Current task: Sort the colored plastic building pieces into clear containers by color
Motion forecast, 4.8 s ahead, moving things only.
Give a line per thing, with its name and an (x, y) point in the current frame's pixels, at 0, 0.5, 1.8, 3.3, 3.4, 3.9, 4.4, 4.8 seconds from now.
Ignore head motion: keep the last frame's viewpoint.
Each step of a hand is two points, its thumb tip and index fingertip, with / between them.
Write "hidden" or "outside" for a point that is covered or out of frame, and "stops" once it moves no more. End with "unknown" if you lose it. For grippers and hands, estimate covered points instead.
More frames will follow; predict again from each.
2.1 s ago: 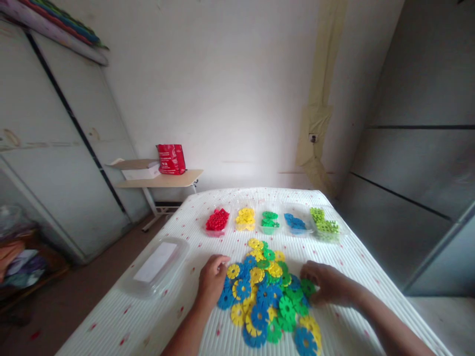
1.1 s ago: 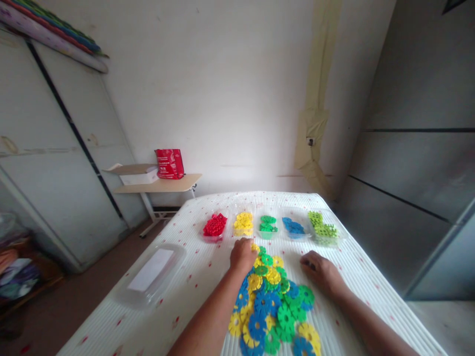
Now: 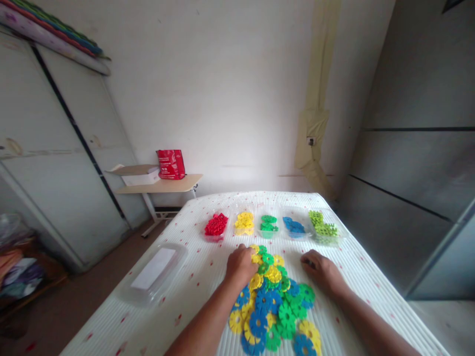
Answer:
green snowflake disc: (306, 295) (306, 295) (306, 295) (306, 295) (306, 295) (304, 295) (307, 295) (297, 266)
blue snowflake disc: (293, 289) (293, 289) (293, 289) (293, 289) (293, 289) (295, 285) (306, 277) (304, 292)
left hand: (254, 266)/(256, 254) (246, 254)/(247, 247) (248, 271)/(254, 259) (213, 270)/(221, 267) stops
right hand: (306, 265)/(303, 267) (306, 265)/(303, 267) (307, 265)/(303, 267) (306, 265)/(304, 268) (306, 266)/(303, 269) (292, 295)/(290, 286) (309, 281)/(303, 278) (306, 271)/(303, 270)

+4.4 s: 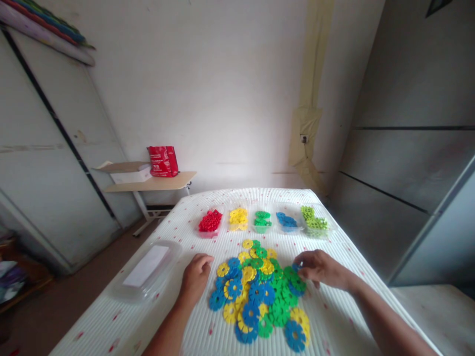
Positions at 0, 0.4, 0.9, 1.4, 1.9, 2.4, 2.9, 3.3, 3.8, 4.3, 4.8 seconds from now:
green snowflake disc: (298, 285) (288, 258) (287, 256) (287, 256) (287, 256) (287, 255) (292, 249) (292, 254) (273, 225) hidden hidden
blue snowflake disc: (297, 268) (294, 282) (296, 282) (298, 251) (287, 221) hidden hidden hidden hidden hidden hidden
right hand: (299, 271)/(294, 268) (297, 262)/(294, 262) (303, 290)/(292, 280) (298, 257)/(294, 249) (290, 243)/(286, 244) (287, 260)/(281, 251) (291, 248)/(287, 244) (293, 259)/(289, 253) (273, 231)/(273, 223) (283, 251)/(283, 255) (289, 252)/(288, 257)

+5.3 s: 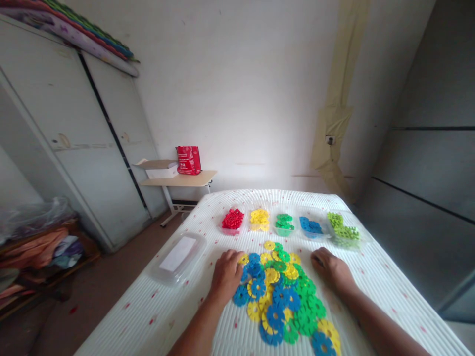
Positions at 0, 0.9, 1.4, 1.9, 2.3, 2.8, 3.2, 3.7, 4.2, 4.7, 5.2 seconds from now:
yellow snowflake disc: hidden hidden hidden hidden (328, 261) (328, 261) (328, 261) (328, 261) (331, 261) (343, 269) (341, 270)
left hand: (240, 266)/(246, 254) (267, 298)/(266, 270) (298, 351)/(303, 310) (270, 301)/(265, 291) (286, 343)/(293, 301) (267, 333)/(270, 325) (271, 322)/(273, 323) (253, 293)/(258, 295) (262, 305)/(269, 306) (253, 290)/(258, 290) (249, 285)/(251, 283)
right hand: (314, 258)/(313, 264) (299, 284)/(294, 278) (318, 285)/(312, 280) (320, 286)/(322, 296) (313, 312)/(301, 300) (317, 278)/(315, 288) (317, 269)/(311, 263) (342, 255)/(337, 257) (341, 266)/(331, 265) (339, 269)/(332, 269) (336, 272)/(327, 269)

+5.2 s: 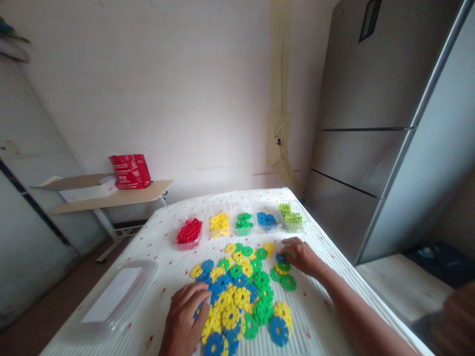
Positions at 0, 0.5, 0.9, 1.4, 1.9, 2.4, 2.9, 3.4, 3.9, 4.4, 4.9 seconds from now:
yellow snowflake disc: (290, 253) (289, 255) (296, 245) stops
green snowflake disc: (282, 258) (289, 255) (295, 253) (295, 252) (297, 254) (293, 252) (286, 264) (285, 264) (287, 264) stops
left hand: (207, 299)/(210, 295) (206, 298)/(210, 295) (199, 294)/(202, 291) (194, 291)/(196, 288) stops
right hand: (287, 256)/(281, 255) (283, 259)/(278, 254) (299, 246)/(289, 243) (299, 259)/(289, 247) (300, 260)/(293, 252) (297, 259)/(286, 250) (290, 271)/(279, 262) (290, 273)/(279, 262) (292, 273)/(279, 262) (292, 274)/(281, 263) (294, 274)/(285, 264)

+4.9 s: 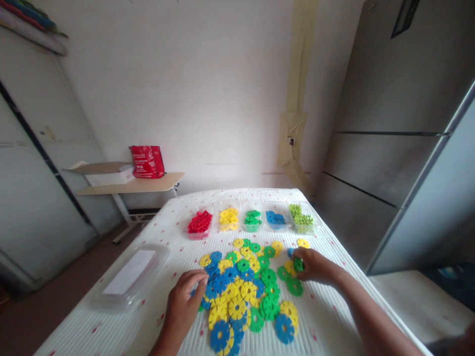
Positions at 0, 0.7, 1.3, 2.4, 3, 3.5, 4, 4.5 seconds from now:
green snowflake disc: (298, 265) (255, 212) hidden hidden hidden hidden hidden hidden
blue snowflake disc: (216, 256) (216, 256) (216, 256) (202, 267) (204, 262) (207, 264) (241, 276) (256, 258)
left hand: (205, 279)/(207, 278) (204, 279)/(207, 279) (194, 276)/(201, 271) (195, 277)/(207, 262) (200, 271)/(208, 257) (203, 272)/(214, 256) (235, 285)/(243, 252) (239, 284)/(243, 257)
right hand: (302, 275)/(293, 264) (270, 250)/(263, 233) (291, 256)/(287, 258) (288, 259)/(286, 262) (287, 260)/(286, 262) (287, 259)/(287, 263) (259, 267)/(260, 270) (262, 259)/(262, 259)

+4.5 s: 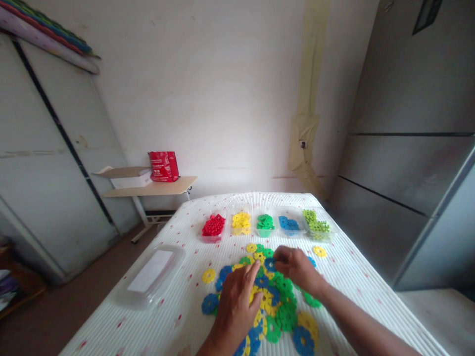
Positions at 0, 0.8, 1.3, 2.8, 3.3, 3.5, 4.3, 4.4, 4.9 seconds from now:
blue snowflake disc: (311, 262) (308, 261) (297, 259) hidden hidden hidden hidden hidden hidden
left hand: (254, 290)/(258, 262) (215, 278)/(219, 268) (216, 278)/(220, 271) (216, 279)/(221, 271) (216, 279)/(221, 272) (216, 278)/(221, 272) (219, 281)/(225, 273) (220, 278)/(226, 272) (247, 264)/(242, 260)
right hand: (277, 265)/(277, 266) (308, 261)/(308, 257) (297, 267)/(292, 259) (300, 285)/(290, 276) (277, 298)/(273, 287) (278, 297)/(274, 286) (300, 254)/(299, 258) (305, 261)/(307, 268) (305, 263)/(308, 271)

